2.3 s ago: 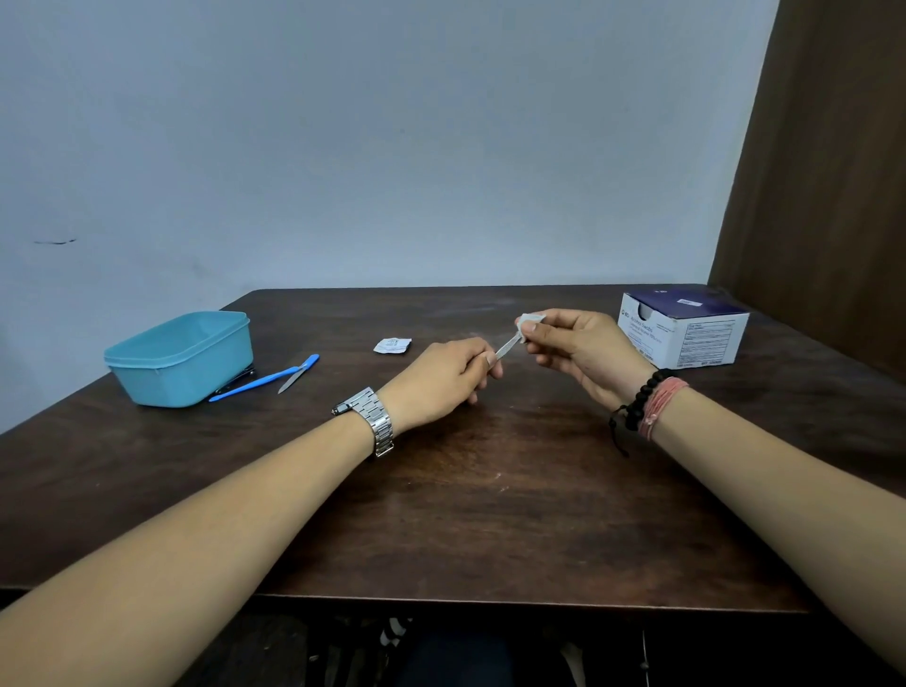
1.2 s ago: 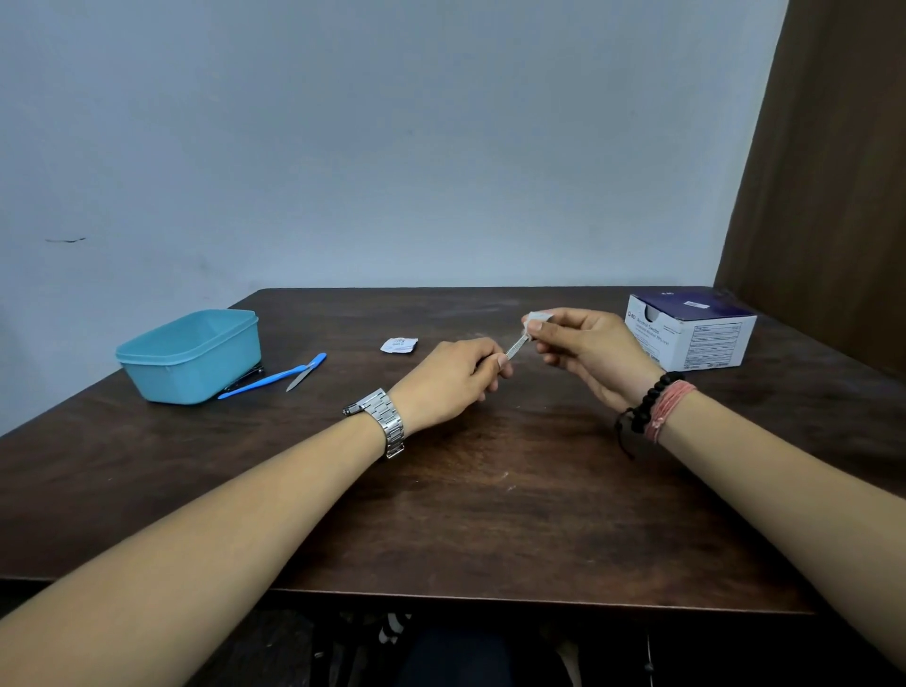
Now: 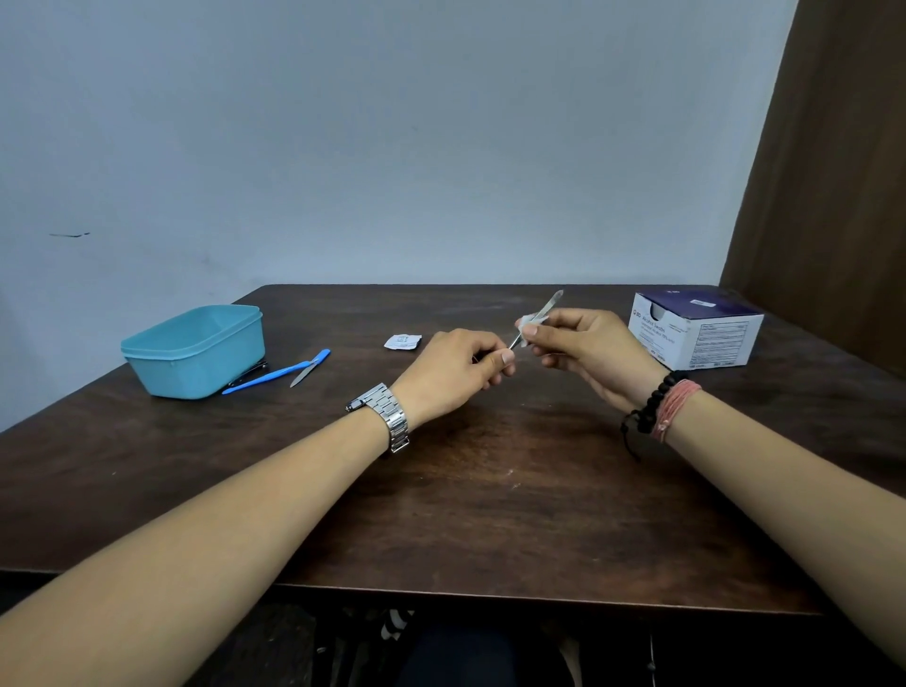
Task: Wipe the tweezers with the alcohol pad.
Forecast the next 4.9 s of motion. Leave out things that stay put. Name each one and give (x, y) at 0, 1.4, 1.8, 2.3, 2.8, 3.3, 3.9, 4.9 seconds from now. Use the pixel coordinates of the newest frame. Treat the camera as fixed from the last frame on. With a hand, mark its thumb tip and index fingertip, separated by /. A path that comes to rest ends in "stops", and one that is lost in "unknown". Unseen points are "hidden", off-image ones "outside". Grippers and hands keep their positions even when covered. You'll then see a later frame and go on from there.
metal tweezers: (532, 323) (526, 321) (507, 344) (494, 333) (499, 336) (491, 323) (516, 317) (527, 325)
white alcohol pad: (529, 323) (514, 336) (507, 358) (502, 366) (510, 348) (503, 330) (529, 322) (526, 330)
left hand: (509, 347)/(510, 370) (513, 352)/(506, 376) (503, 315)/(508, 309) (486, 310)/(494, 311) (491, 320)/(499, 318) (474, 311)/(468, 307) (497, 325)/(492, 333) (500, 330)/(501, 354)
right hand: (523, 331)/(519, 331) (512, 340)/(504, 337) (496, 365)/(495, 369) (497, 367)/(499, 375) (505, 353)/(506, 347) (519, 349)/(501, 322) (521, 326)/(516, 306) (522, 344)/(520, 334)

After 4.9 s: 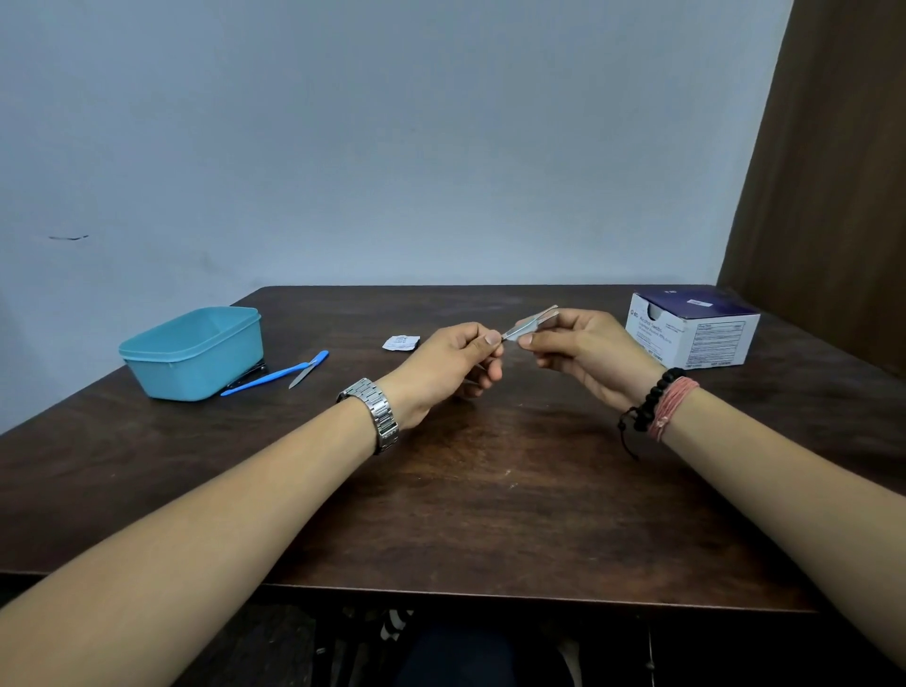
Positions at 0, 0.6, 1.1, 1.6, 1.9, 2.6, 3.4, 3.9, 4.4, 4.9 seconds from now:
metal tweezers: (524, 326) (523, 322) (514, 331) (516, 325) (518, 321) (511, 352) (507, 352) (492, 351) stops
white alcohol pad: (524, 330) (517, 330) (512, 331) (530, 325) (554, 314) (520, 351) (521, 355) (510, 356) (511, 352) (507, 345)
left hand: (498, 330)/(498, 354) (497, 325)/(494, 354) (491, 323)/(490, 352) (489, 321)/(493, 351) (483, 316)/(485, 345) (493, 335)/(489, 351) (487, 330)/(487, 351) (472, 329)/(477, 354) stops
right hand: (519, 344)/(518, 334) (516, 343)/(515, 331) (510, 338)/(504, 326) (526, 331)/(520, 319) (549, 316)/(543, 307) (517, 343)/(513, 344) (519, 347)/(517, 347) (510, 368)/(501, 349) (518, 345)/(512, 343) (525, 342)/(513, 344)

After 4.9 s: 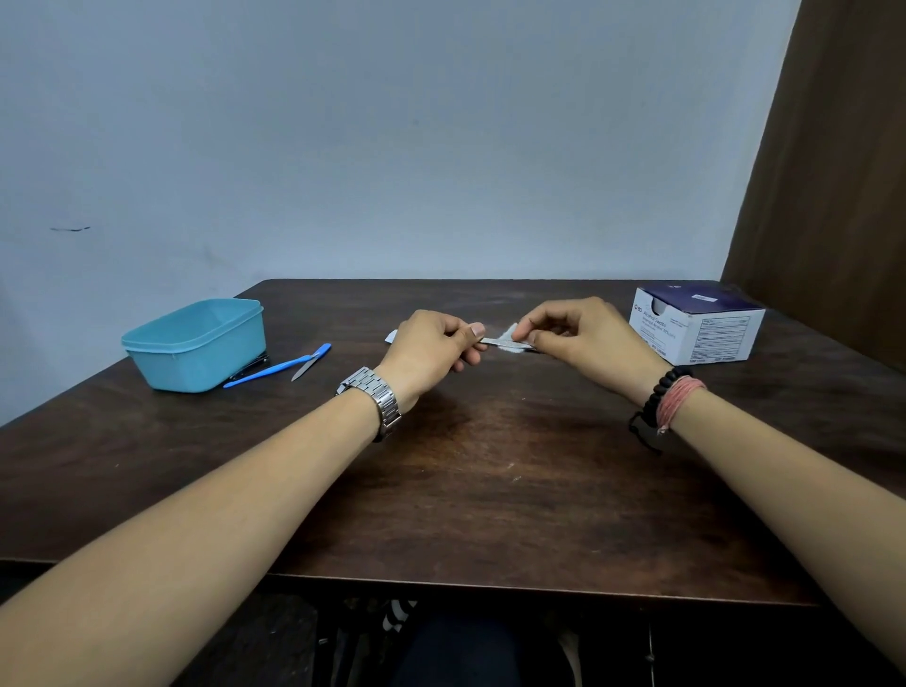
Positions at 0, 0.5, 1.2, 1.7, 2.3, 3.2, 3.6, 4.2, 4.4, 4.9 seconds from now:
metal tweezers: (501, 343) (511, 343) (499, 342) (498, 341) (507, 361) (517, 348) (504, 326) (515, 309) (510, 308) (515, 318)
white alcohol pad: (511, 339) (502, 338) (511, 336) (511, 338) (504, 358) (523, 348) (510, 328) (525, 312) (518, 311) (517, 323)
left hand: (480, 320)/(485, 345) (486, 328)/(492, 353) (485, 322)/(494, 348) (485, 322)/(492, 349) (486, 311)/(481, 357) (491, 307)/(484, 350) (476, 307)/(471, 342) (506, 319)/(511, 358) stops
right hand: (529, 336)/(517, 338) (503, 365)/(505, 337) (515, 342)/(528, 341) (512, 344)/(507, 325) (512, 346)/(501, 335) (521, 342)/(511, 339) (514, 348)/(501, 316) (524, 318)/(523, 310) (522, 326)/(519, 305) (519, 315)/(519, 313)

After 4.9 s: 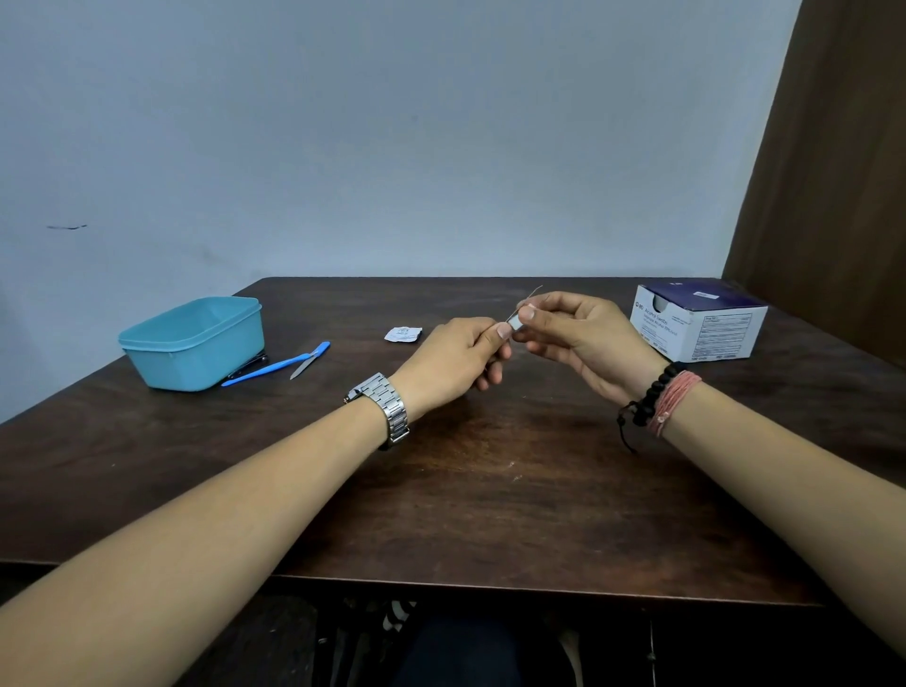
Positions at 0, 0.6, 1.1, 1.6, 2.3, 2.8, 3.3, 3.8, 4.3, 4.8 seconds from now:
white alcohol pad: (518, 320) (525, 312) (522, 316) (524, 311) (528, 305) (544, 287) (561, 284) (545, 297) (558, 287) (532, 307)
right hand: (520, 312)/(520, 310) (522, 315)/(538, 294) (521, 318)/(546, 292) (522, 312)/(547, 289) (529, 307)/(554, 289) (547, 286)/(570, 269) (562, 279)/(567, 268) (545, 292)/(552, 289) (560, 284)/(569, 282) (533, 309)/(546, 304)

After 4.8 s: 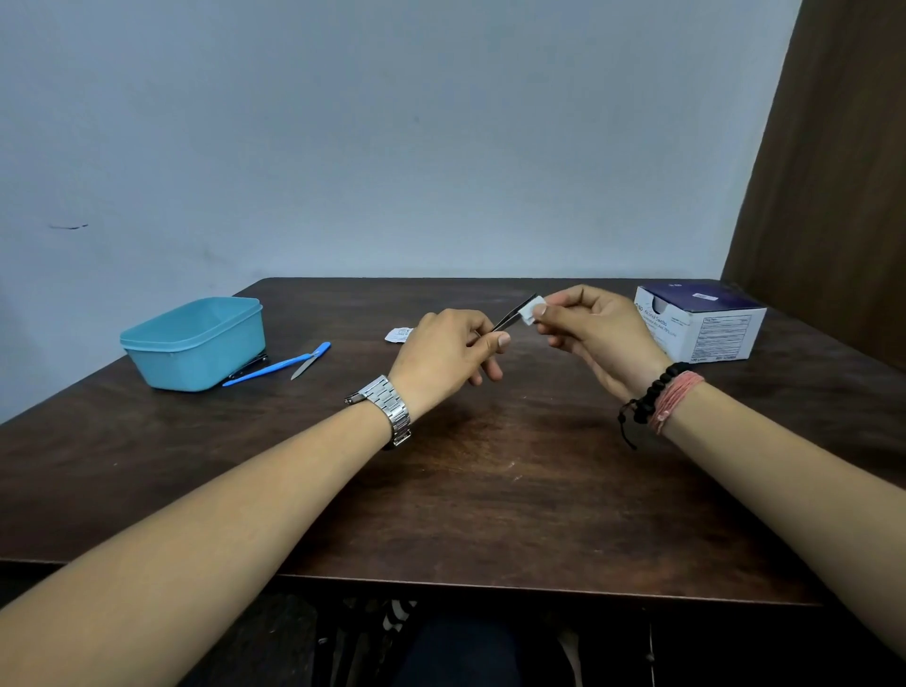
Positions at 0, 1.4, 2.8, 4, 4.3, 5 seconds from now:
white alcohol pad: (532, 309) (523, 320) (530, 312) (527, 317) (560, 288) (531, 306)
left hand: (507, 330)/(496, 350) (517, 326)/(505, 319) (513, 335)/(505, 329) (506, 330)/(508, 332) (505, 335)/(507, 335) (502, 336)/(500, 333)
right hand: (533, 310)/(546, 305) (520, 319)/(557, 303) (534, 311)/(569, 297) (526, 318)/(553, 296) (560, 286)/(588, 267) (531, 306)/(532, 286)

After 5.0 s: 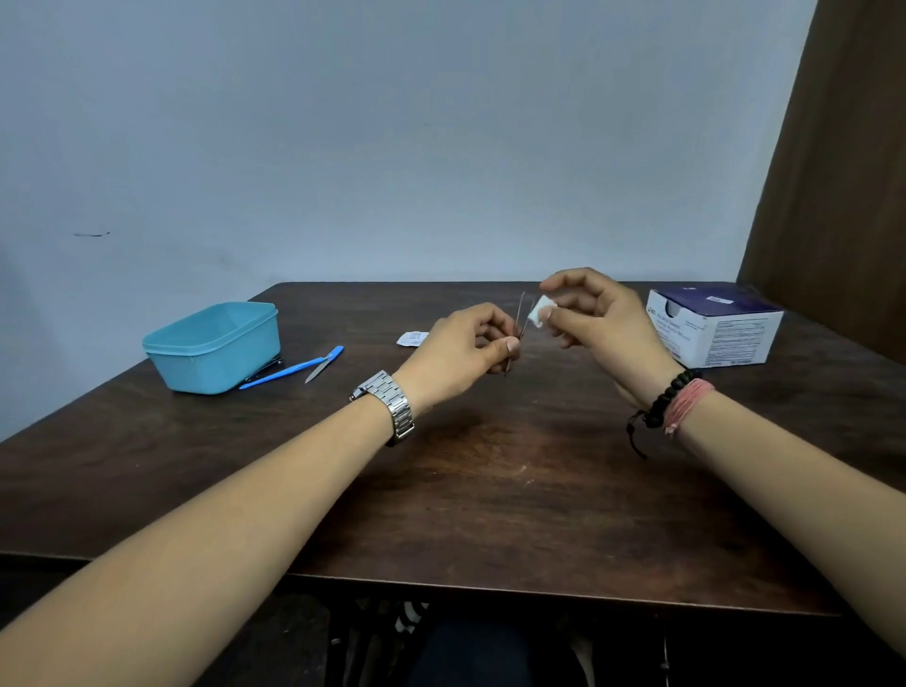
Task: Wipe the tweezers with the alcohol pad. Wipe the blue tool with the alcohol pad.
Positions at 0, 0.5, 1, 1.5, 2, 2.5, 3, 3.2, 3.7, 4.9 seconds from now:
metal tweezers: (518, 322) (314, 246) hidden hidden hidden hidden hidden hidden hidden hidden
white alcohol pad: (541, 310) (527, 335) (521, 341) (520, 347) (520, 351) (516, 354) (516, 354) (515, 353) (529, 335) (550, 315)
blue plastic stick tool: (283, 373) (283, 373) (283, 373) (283, 373) (283, 373) (294, 369) (298, 355) (374, 328) (515, 322) (542, 322)
left hand: (512, 340)/(510, 337) (307, 265)/(309, 261) (211, 325)/(210, 321) (221, 319)/(222, 312) (311, 350)/(315, 340) (316, 351)/(322, 349) (332, 315)/(338, 320) (390, 284)/(405, 286) (493, 287)/(492, 284) (517, 327)/(528, 341)
right hand: (541, 311)/(543, 290) (532, 329)/(528, 325) (533, 349)/(516, 332) (522, 349)/(512, 339) (521, 351)/(511, 346) (514, 356)/(507, 352) (514, 357)/(506, 352) (512, 352)/(507, 351) (525, 330)/(533, 330) (549, 316)/(545, 313)

